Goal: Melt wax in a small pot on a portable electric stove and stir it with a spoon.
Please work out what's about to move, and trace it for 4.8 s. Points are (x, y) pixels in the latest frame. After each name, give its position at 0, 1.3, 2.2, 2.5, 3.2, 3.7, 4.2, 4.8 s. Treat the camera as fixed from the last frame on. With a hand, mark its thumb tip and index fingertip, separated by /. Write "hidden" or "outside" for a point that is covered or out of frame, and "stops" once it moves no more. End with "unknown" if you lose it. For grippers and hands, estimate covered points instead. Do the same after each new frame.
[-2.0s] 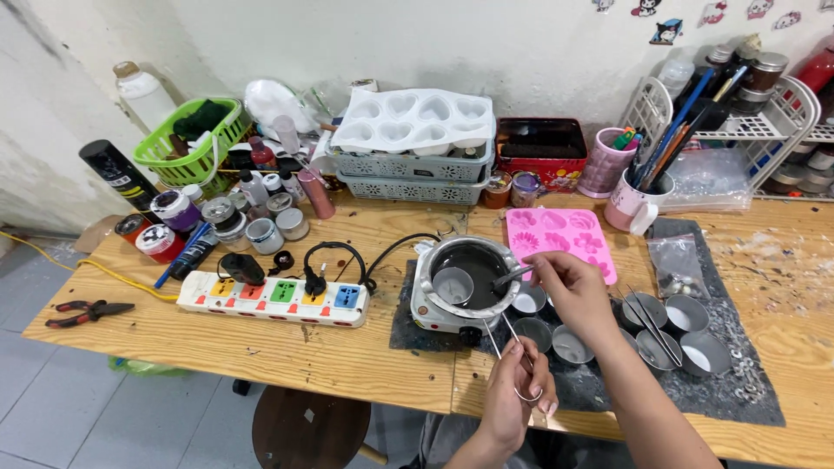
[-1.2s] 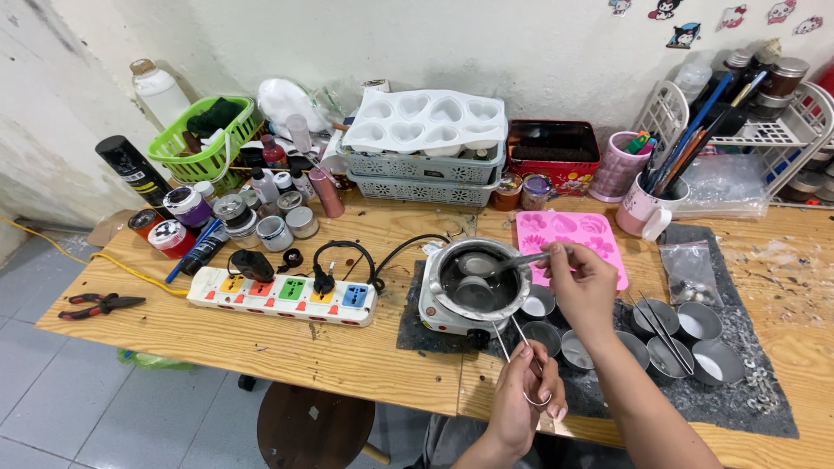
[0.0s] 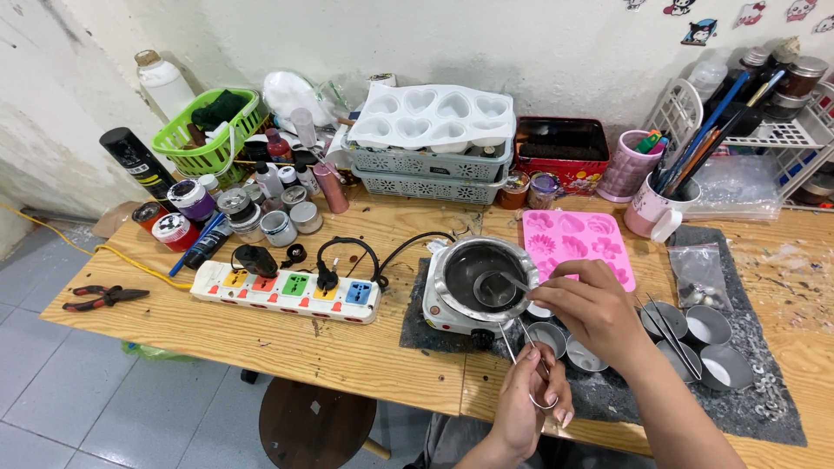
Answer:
metal spoon: (511, 281) (499, 277) (512, 275) (492, 272) (496, 271) (506, 274) (499, 273) (501, 262)
small metal tin cup: (493, 289) (471, 283) (495, 283) (473, 276) (481, 278) (495, 283) (480, 282) (493, 273)
left hand: (529, 349)/(551, 363) (530, 348)/(550, 364) (529, 348)/(551, 364) (530, 349)/(550, 364) (530, 350)/(551, 364) (529, 349)/(551, 365) (510, 346)/(536, 363) (508, 345)/(533, 360)
right hand: (544, 305)/(536, 290) (521, 290)/(518, 278) (540, 299)/(538, 284) (519, 299)/(509, 280) (520, 298)/(511, 281) (528, 298)/(522, 283) (526, 283)/(520, 275) (527, 278)/(516, 266)

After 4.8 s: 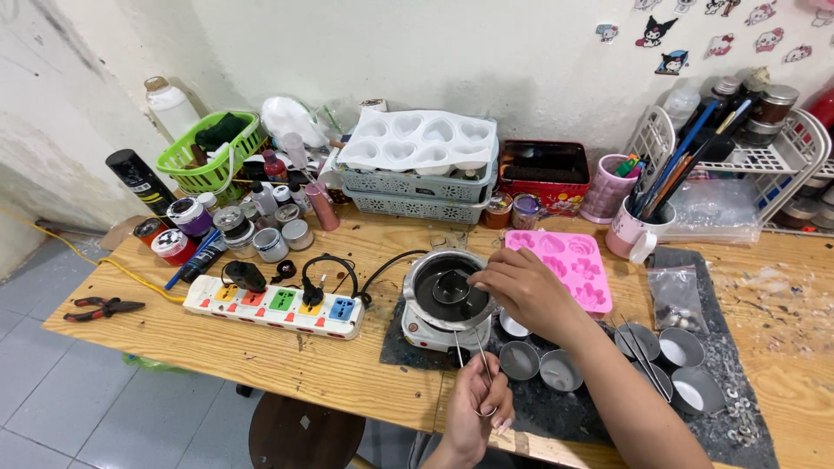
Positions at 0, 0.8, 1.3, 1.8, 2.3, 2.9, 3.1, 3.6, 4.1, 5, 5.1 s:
metal spoon: (461, 278) (478, 282) (484, 282) (482, 285) (478, 282) (475, 284) (478, 281) (478, 288) (471, 286) (482, 286) (479, 284)
small metal tin cup: (450, 288) (466, 292) (474, 295) (474, 294) (468, 292) (463, 291) (472, 290) (469, 297) (460, 295) (471, 296) (471, 291)
left hand: (471, 357)/(495, 373) (400, 356)/(414, 347) (405, 344)/(396, 330) (419, 345)/(399, 325) (420, 344)/(404, 322) stops
right hand: (486, 293)/(474, 281) (511, 300)/(493, 283) (515, 297)/(499, 283) (507, 300)/(496, 288) (496, 299)/(492, 290) (498, 303)/(489, 292) (501, 297)/(493, 288) (500, 299)/(492, 291) (497, 297)/(487, 286) (501, 296)/(494, 288) (496, 299)/(492, 291)

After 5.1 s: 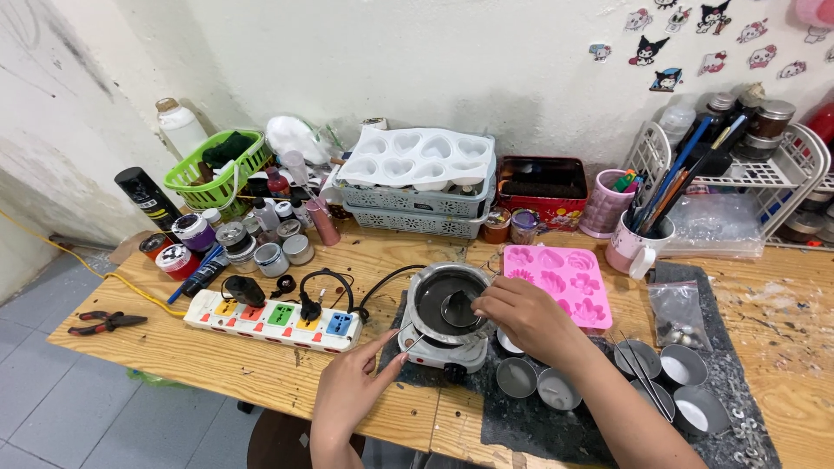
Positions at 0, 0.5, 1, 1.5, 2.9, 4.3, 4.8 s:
metal spoon: (467, 301) (466, 299) (468, 293) (461, 307) (462, 308) (471, 311) (491, 307)
right hand: (484, 317)/(479, 309) (479, 304)/(477, 301) (490, 292)/(489, 288) (469, 321)/(470, 312) (470, 329)/(471, 319) (486, 335)/(485, 325) (516, 288)/(507, 293)

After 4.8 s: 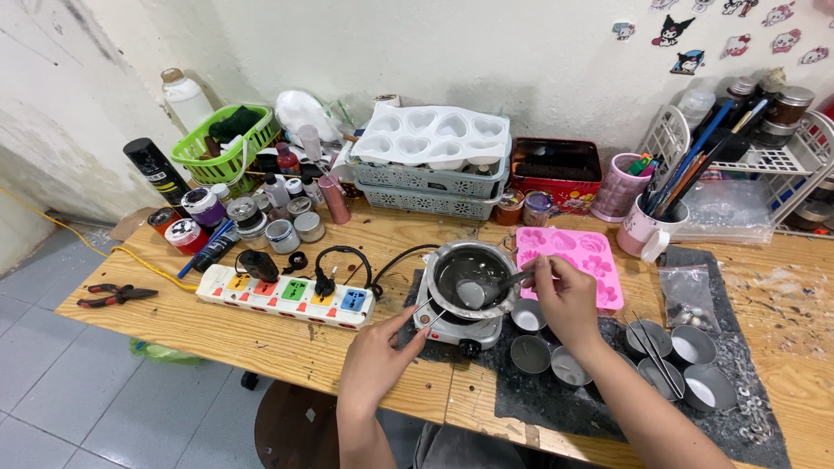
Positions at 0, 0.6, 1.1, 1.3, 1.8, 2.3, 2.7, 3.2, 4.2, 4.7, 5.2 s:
metal spoon: (509, 281) (491, 263) (523, 286) stops
small metal tin cup: (470, 293) (470, 293) (470, 293) (470, 293) (470, 293) (470, 293) (482, 292) (496, 290) (502, 293) (502, 298) (502, 300)
metal tweezers: (658, 358) (658, 358) (662, 362) (663, 363) (656, 301) (494, 281) (511, 287) (540, 309) (539, 316) stops
right hand: (535, 262)/(525, 268) (522, 265)/(517, 258) (582, 288)/(579, 273) (644, 337)/(663, 343) (652, 324)/(663, 313) (501, 285)/(511, 278) (526, 304)/(532, 296) (551, 322)/(553, 310) (546, 330)/(551, 320) stops

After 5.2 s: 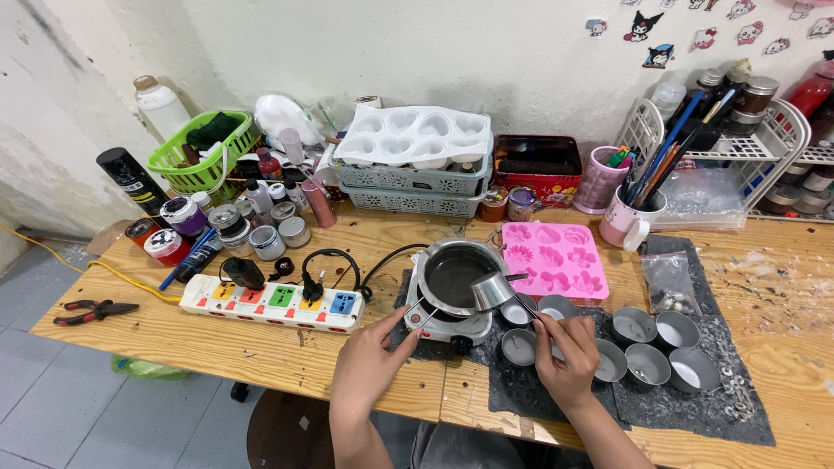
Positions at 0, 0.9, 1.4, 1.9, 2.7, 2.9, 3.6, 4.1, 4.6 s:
small metal tin cup: (491, 292) (481, 275) (511, 232) (600, 308) (598, 314) (597, 315) (595, 308) stops
metal tweezers: (528, 307) (517, 277) (535, 214) (624, 292) (620, 308) (619, 310) (620, 327) (587, 329) hidden
right hand: (535, 322)/(539, 312) (528, 288)/(530, 279) (571, 234)/(564, 234) (636, 296)/(641, 295) (623, 315)/(627, 305) (624, 320)/(627, 310) (617, 334)/(626, 324) (590, 340)/(599, 331) (522, 292)/(525, 266)

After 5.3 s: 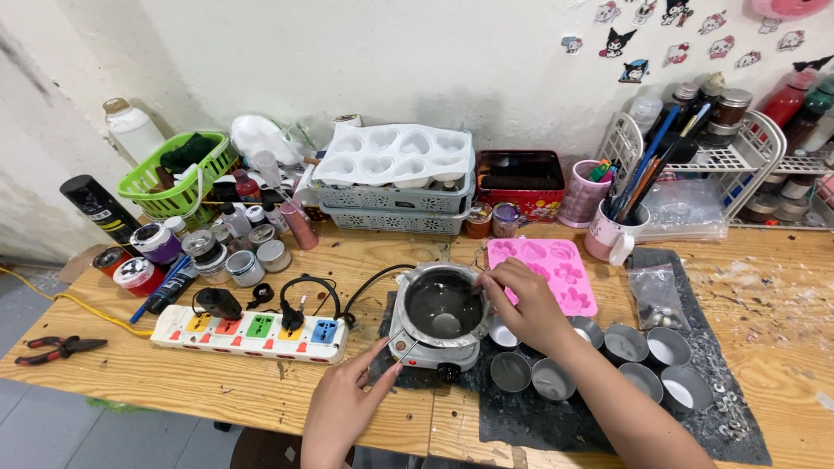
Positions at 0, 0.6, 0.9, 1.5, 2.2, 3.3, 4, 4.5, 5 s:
metal spoon: (472, 293) (467, 283) (463, 285) (470, 294) (461, 286) (462, 288) (414, 312) (449, 286) (445, 284)
left hand: (399, 369)/(387, 339) (400, 366)/(385, 338) (400, 366)/(386, 338) (403, 367)/(387, 339) (401, 368)/(387, 338) (414, 385)/(397, 372) (416, 366)/(449, 400) (413, 365)/(427, 401) (415, 366)/(433, 403)
right hand: (483, 285)/(478, 283) (505, 268)/(494, 267) (485, 306)/(476, 296) (495, 271)/(483, 277) (493, 297)/(487, 287) (470, 293)/(470, 284) (440, 313)/(430, 306) (489, 298)/(463, 293) (490, 293)/(460, 288)

